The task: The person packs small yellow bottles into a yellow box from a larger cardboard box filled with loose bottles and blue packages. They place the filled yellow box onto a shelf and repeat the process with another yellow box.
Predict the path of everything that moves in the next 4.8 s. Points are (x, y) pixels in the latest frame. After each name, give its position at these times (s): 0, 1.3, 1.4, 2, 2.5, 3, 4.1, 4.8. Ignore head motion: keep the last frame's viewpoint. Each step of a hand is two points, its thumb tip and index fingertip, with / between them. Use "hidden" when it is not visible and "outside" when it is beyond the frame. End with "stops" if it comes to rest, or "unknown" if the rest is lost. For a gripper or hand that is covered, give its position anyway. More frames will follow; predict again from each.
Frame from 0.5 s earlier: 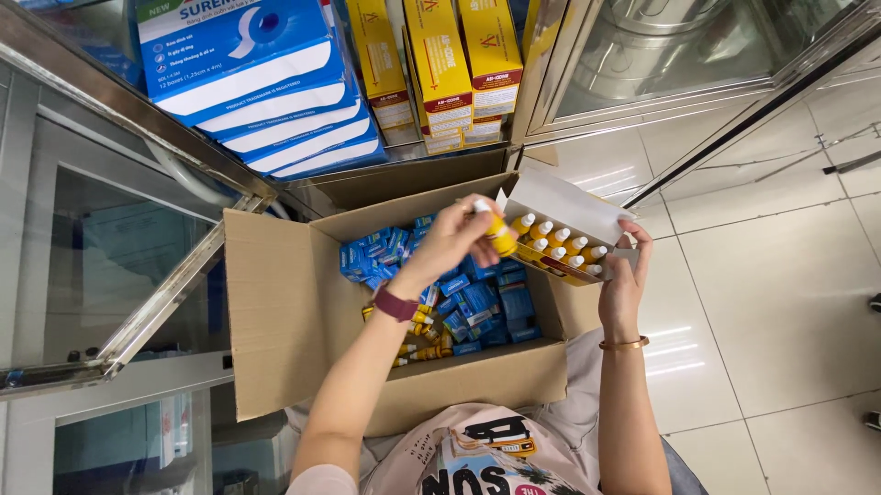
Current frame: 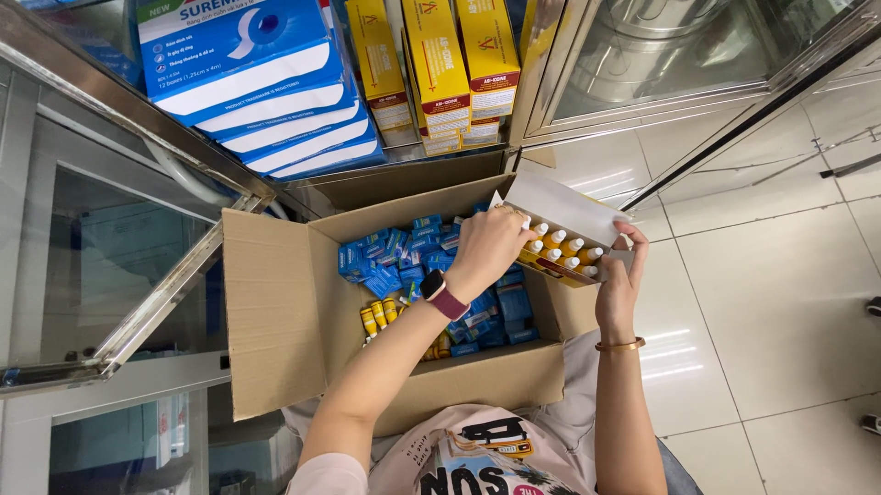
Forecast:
small yellow bottle with white cap: hidden hidden hidden hidden hidden hidden (411, 324) (497, 240)
left hand: (536, 234)/(520, 228) (387, 315)/(382, 310) (378, 303)/(380, 304) (495, 216)/(490, 216) (511, 209)/(509, 208) (446, 205)/(440, 211) (393, 322)/(391, 321) (500, 241)/(494, 235)

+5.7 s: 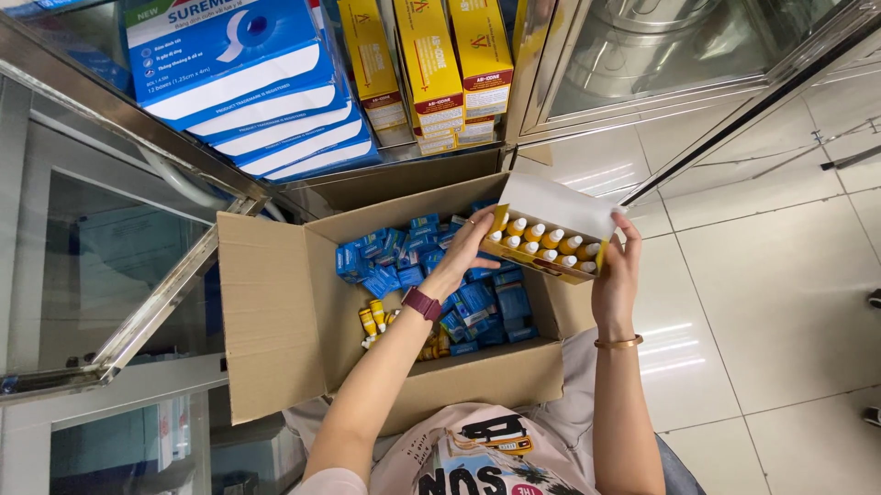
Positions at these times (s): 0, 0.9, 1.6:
left hand: (487, 217)/(499, 207) (498, 234)/(491, 202) (503, 243)/(495, 207)
right hand: (619, 243)/(619, 214) (571, 265)/(574, 246) (573, 267)/(565, 255)

